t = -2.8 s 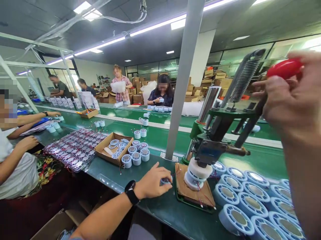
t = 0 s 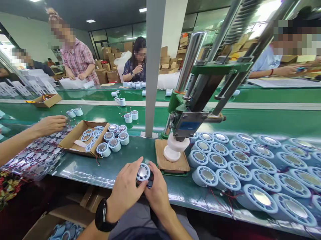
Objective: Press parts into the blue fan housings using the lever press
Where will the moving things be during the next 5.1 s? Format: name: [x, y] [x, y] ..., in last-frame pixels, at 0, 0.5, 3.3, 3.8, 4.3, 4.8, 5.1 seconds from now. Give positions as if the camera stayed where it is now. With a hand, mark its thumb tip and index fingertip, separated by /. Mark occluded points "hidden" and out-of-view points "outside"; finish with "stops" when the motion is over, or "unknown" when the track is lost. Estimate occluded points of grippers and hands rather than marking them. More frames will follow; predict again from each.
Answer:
blue fan housing: [147, 179] [142, 174] [174, 149] [188, 171] hidden hidden hidden
blue fan housing: [134, 115] [134, 115] hidden [140, 148] [133, 141] stops
blue fan housing: [124, 138] [124, 138] [124, 138] [124, 138] [128, 154] [126, 152] [126, 151]
blue slotted ring cover: [143, 172] [142, 171] hidden [186, 167] hidden hidden hidden
right hand: [147, 179]/[148, 162] [144, 177]/[142, 164] [171, 150]/[182, 137] [187, 172]/[197, 158] unknown

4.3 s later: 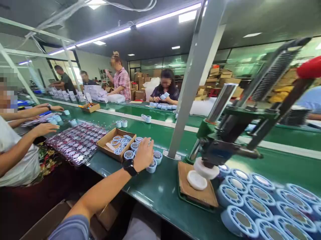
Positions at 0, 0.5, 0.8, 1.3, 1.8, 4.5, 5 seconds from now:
press lever with red knob: [281, 108] [281, 108] [281, 108] [281, 108] [281, 108] outside [293, 106]
blue fan housing: [151, 166] [151, 164] [151, 163] [170, 190] [176, 196] [201, 177] [204, 176]
left hand: [150, 149]/[153, 141] [123, 141]/[120, 137] [122, 134]/[119, 133] [147, 174]/[151, 172] [153, 193]/[156, 173] [205, 185]/[197, 160] [163, 135]/[164, 123]

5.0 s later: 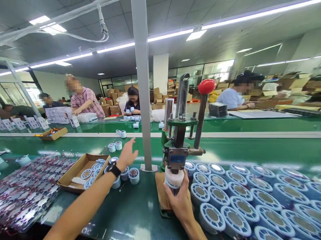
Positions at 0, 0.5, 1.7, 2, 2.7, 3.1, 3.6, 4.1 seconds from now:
blue fan housing: [174, 185] [174, 189] [197, 235] outside hidden hidden hidden hidden
blue fan housing: [118, 145] [122, 146] [145, 186] [145, 186] [145, 186] [150, 217] [158, 230] [159, 230]
blue slotted ring cover: hidden hidden [197, 233] outside hidden hidden hidden hidden
blue slotted ring cover: hidden hidden hidden hidden [129, 220] [129, 221] [143, 220] [157, 224]
left hand: [135, 152]/[134, 139] [123, 148]/[122, 144] [99, 164]/[102, 165] unknown
right hand: [166, 184]/[181, 170] [168, 183]/[181, 172] [188, 231]/[193, 213] outside [176, 208]/[172, 196] [147, 222]/[144, 212] outside/[154, 218] [161, 239]/[161, 206]

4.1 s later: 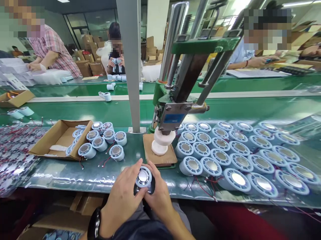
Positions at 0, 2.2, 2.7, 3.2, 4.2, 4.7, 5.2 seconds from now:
press lever with red knob: [226, 53] hidden hidden [226, 41] [233, 37] stops
blue fan housing: [144, 180] [161, 146] [160, 147] [160, 147] hidden hidden hidden
blue fan housing: [117, 153] [117, 153] [123, 151] [129, 150] stops
blue slotted ring cover: hidden hidden hidden hidden [66, 132] [87, 150] [111, 170]
left hand: [141, 182]/[143, 160] [168, 147]/[164, 134] [129, 153]/[131, 141] [132, 154]/[124, 141] [63, 130]/[62, 132] [112, 173]/[116, 175] [112, 176]/[112, 163]

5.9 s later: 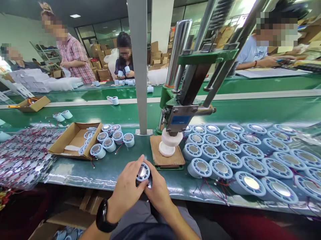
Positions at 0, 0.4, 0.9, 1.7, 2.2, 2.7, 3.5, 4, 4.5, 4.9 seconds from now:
press lever with red knob: [233, 52] [233, 52] [233, 52] [226, 52] [231, 47] [237, 41] stops
blue fan housing: [128, 139] [128, 139] [128, 139] [128, 139] [128, 139] [134, 144] [134, 148] [134, 148] [134, 148] [137, 159]
blue fan housing: [145, 177] [143, 175] [142, 175] [167, 147] [167, 146] [167, 146] [172, 165] outside hidden hidden
blue slotted ring cover: [142, 172] [142, 171] [142, 172] hidden hidden hidden [176, 166] outside hidden hidden
left hand: [141, 178]/[145, 155] [141, 179]/[143, 158] [144, 177]/[140, 161] [179, 151]/[170, 136] [148, 160]/[148, 146] [137, 148]/[136, 135] unknown
right hand: [147, 180]/[142, 161] [147, 181]/[148, 156] [150, 183]/[141, 162] outside unknown

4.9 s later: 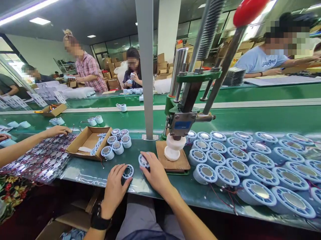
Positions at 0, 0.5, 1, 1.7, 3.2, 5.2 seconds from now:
press lever with red knob: [226, 63] [226, 63] [226, 63] [219, 68] [219, 68] [227, 63]
blue fan housing: [144, 161] [152, 182] [148, 179] [159, 149] [172, 152] hidden
blue fan housing: [118, 147] [118, 147] [118, 147] [118, 147] [133, 160] [147, 158]
blue slotted ring cover: [127, 171] [149, 176] [148, 177] [159, 147] hidden hidden
left hand: [128, 175]/[127, 166] [148, 183]/[150, 160] [149, 183]/[144, 163] [162, 155]/[160, 142] [139, 174]/[141, 159] [134, 174]/[135, 163]
right hand: [143, 167]/[139, 154] [152, 185]/[151, 165] [151, 185]/[148, 166] outside/[232, 2] [228, 60]/[239, 28] [158, 169]/[154, 155]

